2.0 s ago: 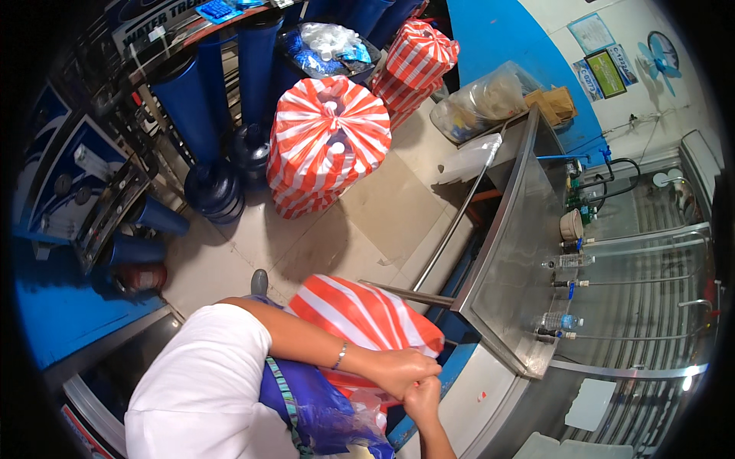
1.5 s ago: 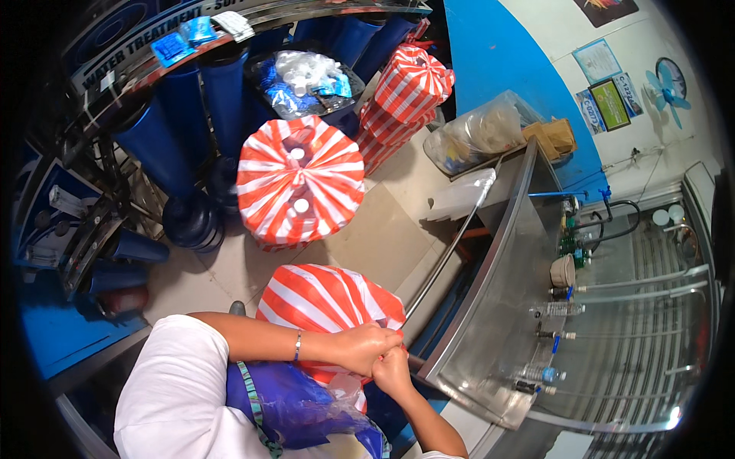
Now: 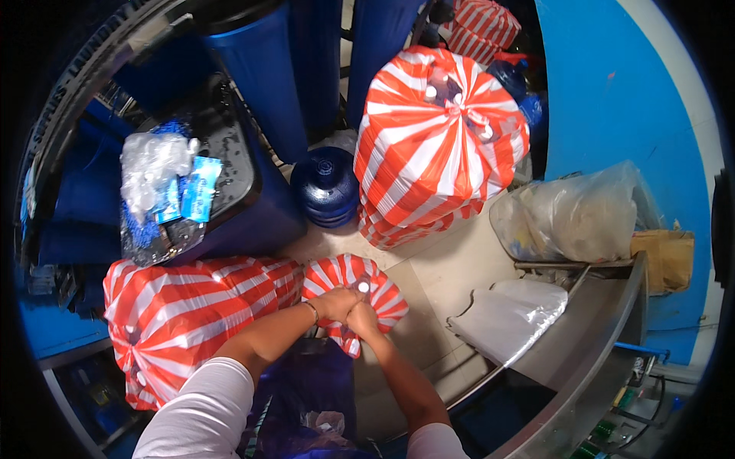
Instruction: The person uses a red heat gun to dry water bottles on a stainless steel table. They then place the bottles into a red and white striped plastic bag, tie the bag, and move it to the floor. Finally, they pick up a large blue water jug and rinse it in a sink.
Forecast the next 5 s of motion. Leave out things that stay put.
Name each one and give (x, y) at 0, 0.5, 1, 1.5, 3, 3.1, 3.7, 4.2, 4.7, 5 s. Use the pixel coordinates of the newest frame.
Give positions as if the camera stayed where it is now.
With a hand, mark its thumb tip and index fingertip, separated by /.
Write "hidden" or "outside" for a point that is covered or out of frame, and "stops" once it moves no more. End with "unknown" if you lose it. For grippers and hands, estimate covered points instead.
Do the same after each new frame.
red and white striped bag of bottles: (356, 296) (347, 260) (344, 266) (344, 266) hidden hidden hidden hidden hidden hidden
left hand: (347, 322)/(358, 304) (334, 281)/(340, 265) (329, 330)/(325, 325) (311, 309)/(310, 299) (537, 263)/(544, 254) (559, 243)/(564, 234) (563, 129)/(560, 119) (533, 86)/(526, 79) (501, 64)/(493, 60) (499, 80)/(490, 78)
right hand: (344, 310)/(348, 306) (332, 273)/(333, 273) (332, 322)/(333, 318) (386, 365)/(391, 355) (554, 297)/(554, 280) (577, 267)/(576, 250) (586, 139)/(576, 127) (542, 81)/(530, 72) (512, 80)/(516, 71) (509, 78)/(521, 72)

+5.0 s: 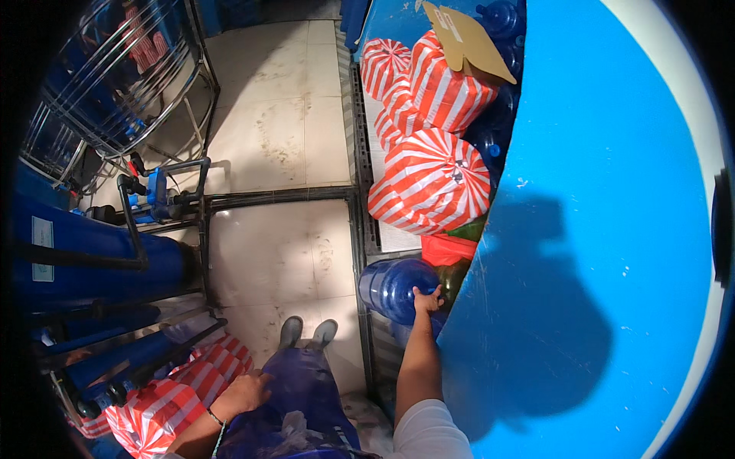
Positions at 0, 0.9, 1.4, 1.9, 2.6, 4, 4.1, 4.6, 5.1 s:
large blue water jug: (399, 289) (348, 338) (377, 455) hidden hidden hidden hidden outside hidden
blue jug cap: (422, 312) (372, 370) outside hidden hidden hidden hidden hidden hidden
left hand: (270, 394)/(271, 378) (358, 374)/(378, 347) outside unknown
right hand: (415, 291)/(444, 285) (360, 372)/(373, 358) outside unknown

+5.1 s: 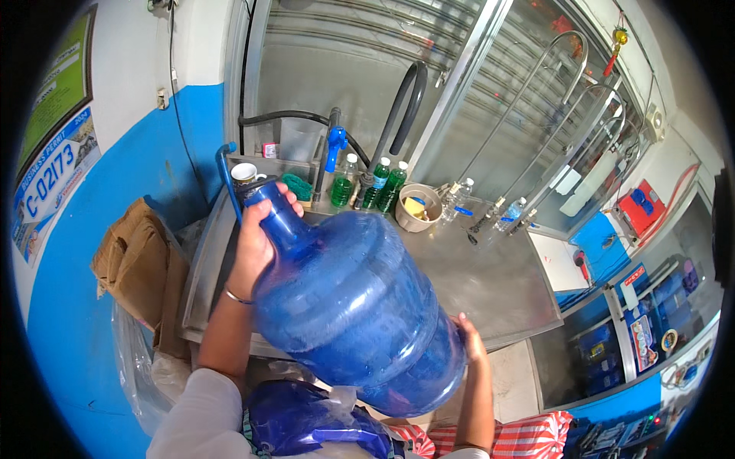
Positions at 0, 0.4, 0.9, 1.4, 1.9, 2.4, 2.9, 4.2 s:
large blue water jug: (362, 310) (410, 323) (415, 322) (398, 312) (395, 307) (418, 311) (442, 315) (459, 303)
left hand: (268, 202)/(287, 187) (329, 235)/(337, 237) (345, 253)/(359, 268) (335, 277)/(352, 284) (332, 283)/(349, 290) (348, 280)/(366, 287) (377, 291)/(392, 296) (329, 351)/(329, 349)
right hand: (460, 314)/(436, 316) (510, 323)/(490, 322) (522, 327)/(502, 319) (508, 286)/(484, 282) (494, 262)/(473, 265) (532, 276)/(508, 275) (567, 268)/(538, 271) (554, 234)/(535, 252)

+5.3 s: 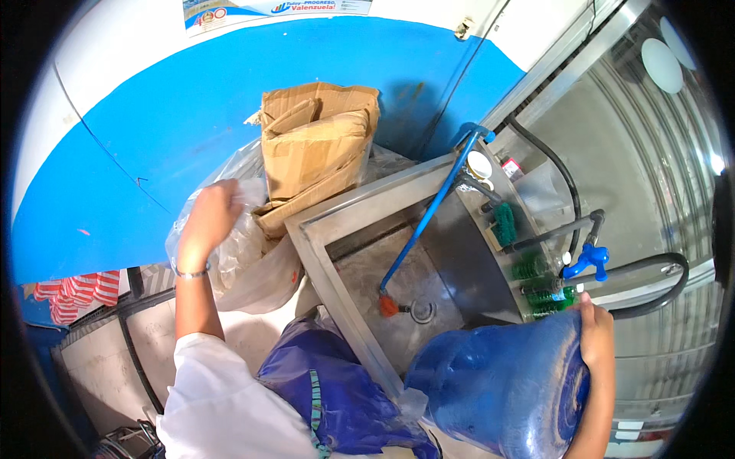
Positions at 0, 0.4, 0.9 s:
large blue water jug: (502, 384) (506, 386) (523, 390)
left hand: (240, 212)/(242, 198) (439, 335)/(465, 292) (514, 365)/(538, 331)
right hand: (588, 295)/(575, 315) (589, 306)/(580, 314) (573, 454)/(563, 435)

